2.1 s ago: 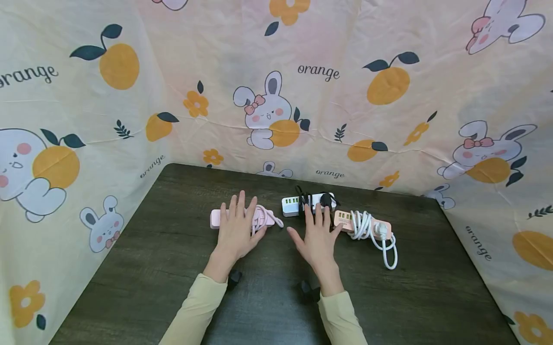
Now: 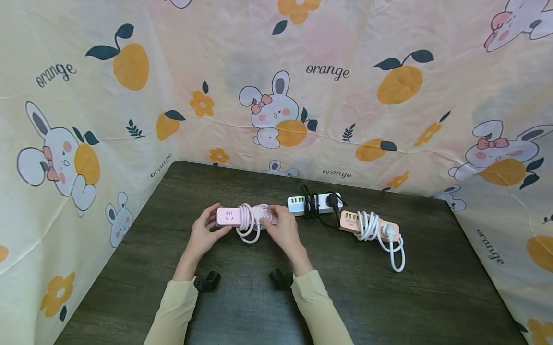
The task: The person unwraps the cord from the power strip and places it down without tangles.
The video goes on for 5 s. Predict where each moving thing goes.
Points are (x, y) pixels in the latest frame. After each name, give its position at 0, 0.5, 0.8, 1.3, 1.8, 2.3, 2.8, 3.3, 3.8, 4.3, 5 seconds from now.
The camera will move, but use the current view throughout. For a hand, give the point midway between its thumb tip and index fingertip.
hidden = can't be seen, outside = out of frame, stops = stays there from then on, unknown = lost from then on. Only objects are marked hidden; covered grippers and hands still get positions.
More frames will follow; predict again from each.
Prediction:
pink power strip with cord: (247, 217) (246, 216) (246, 215) (246, 218) (247, 223) (254, 223) (269, 215) (284, 212) (299, 211) (310, 212) (313, 215)
left hand: (223, 216) (227, 216) (229, 218) (228, 221) (230, 227) (237, 226) (251, 217) (265, 213) (280, 212) (291, 212) (293, 215)
right hand: (264, 214) (262, 213) (263, 213) (264, 210) (267, 210) (274, 208) (288, 199) (307, 199) (322, 204) (329, 207) (322, 214)

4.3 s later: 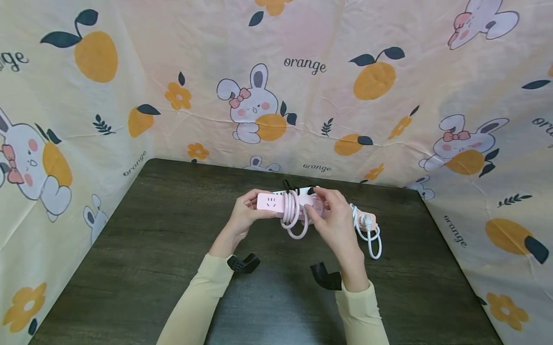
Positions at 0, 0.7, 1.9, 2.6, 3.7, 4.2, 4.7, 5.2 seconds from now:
pink power strip with cord: (291, 204) (294, 207) (290, 207) (288, 206) (280, 195) (280, 196) (277, 197) (268, 190)
left hand: (273, 205) (274, 208) (270, 208) (269, 207) (258, 198) (256, 200) (252, 200) (245, 194)
right hand: (310, 199) (303, 206) (296, 209) (293, 209) (316, 218) (341, 206) (390, 199) (408, 239)

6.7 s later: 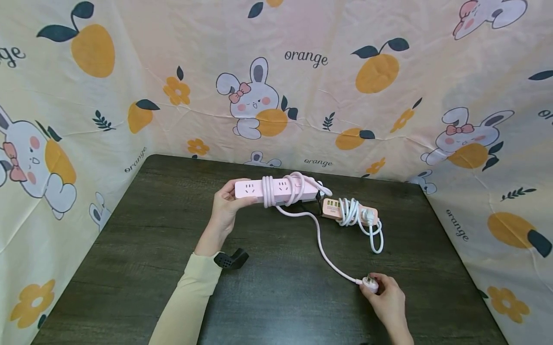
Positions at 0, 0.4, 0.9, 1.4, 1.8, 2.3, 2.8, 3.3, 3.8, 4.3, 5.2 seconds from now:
pink power strip with cord: (276, 189) (277, 190) (280, 191) (279, 192) (281, 193) (282, 197) (283, 203) (273, 191) (271, 189) (276, 197) (276, 202)
left hand: (251, 191) (254, 191) (255, 193) (255, 194) (256, 195) (256, 197) (258, 201) (250, 192) (246, 192) (250, 197) (252, 201)
right hand: (366, 283) (362, 291) (345, 260) (310, 216) (302, 217) (320, 204) (334, 192) (331, 231) (321, 236) (341, 202) (386, 214)

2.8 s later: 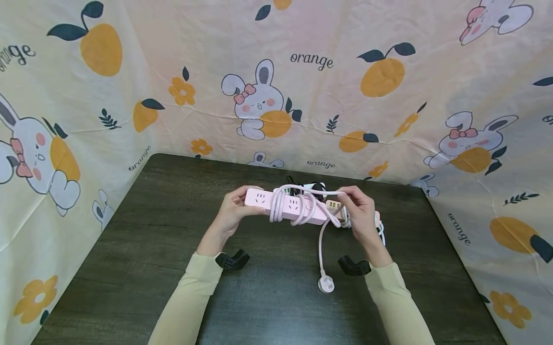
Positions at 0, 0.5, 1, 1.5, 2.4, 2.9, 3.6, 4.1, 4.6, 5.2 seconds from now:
pink power strip with cord: (286, 204) (277, 191) (274, 189) (279, 198) (280, 202) (274, 192) (271, 193) (269, 195) (264, 197) (256, 192)
left hand: (261, 202) (253, 193) (250, 192) (254, 197) (255, 201) (250, 194) (246, 195) (243, 197) (239, 197) (232, 193)
right hand: (337, 194) (334, 232) (324, 237) (344, 204) (389, 216) (371, 253) (382, 215) (445, 222) (490, 232) (516, 246)

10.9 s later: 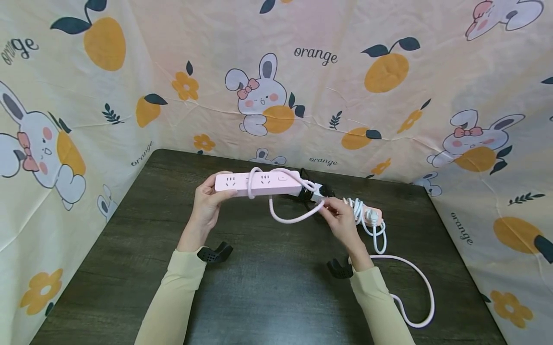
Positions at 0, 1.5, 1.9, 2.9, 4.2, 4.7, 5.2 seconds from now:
pink power strip with cord: (258, 182) (257, 183) (247, 178) (231, 194) (166, 207) (164, 211) (166, 222)
left hand: (231, 184) (231, 184) (220, 181) (206, 191) (142, 208) (141, 218) (142, 238)
right hand: (317, 206) (333, 206) (339, 207) (412, 203) (378, 246) (361, 266) (357, 282)

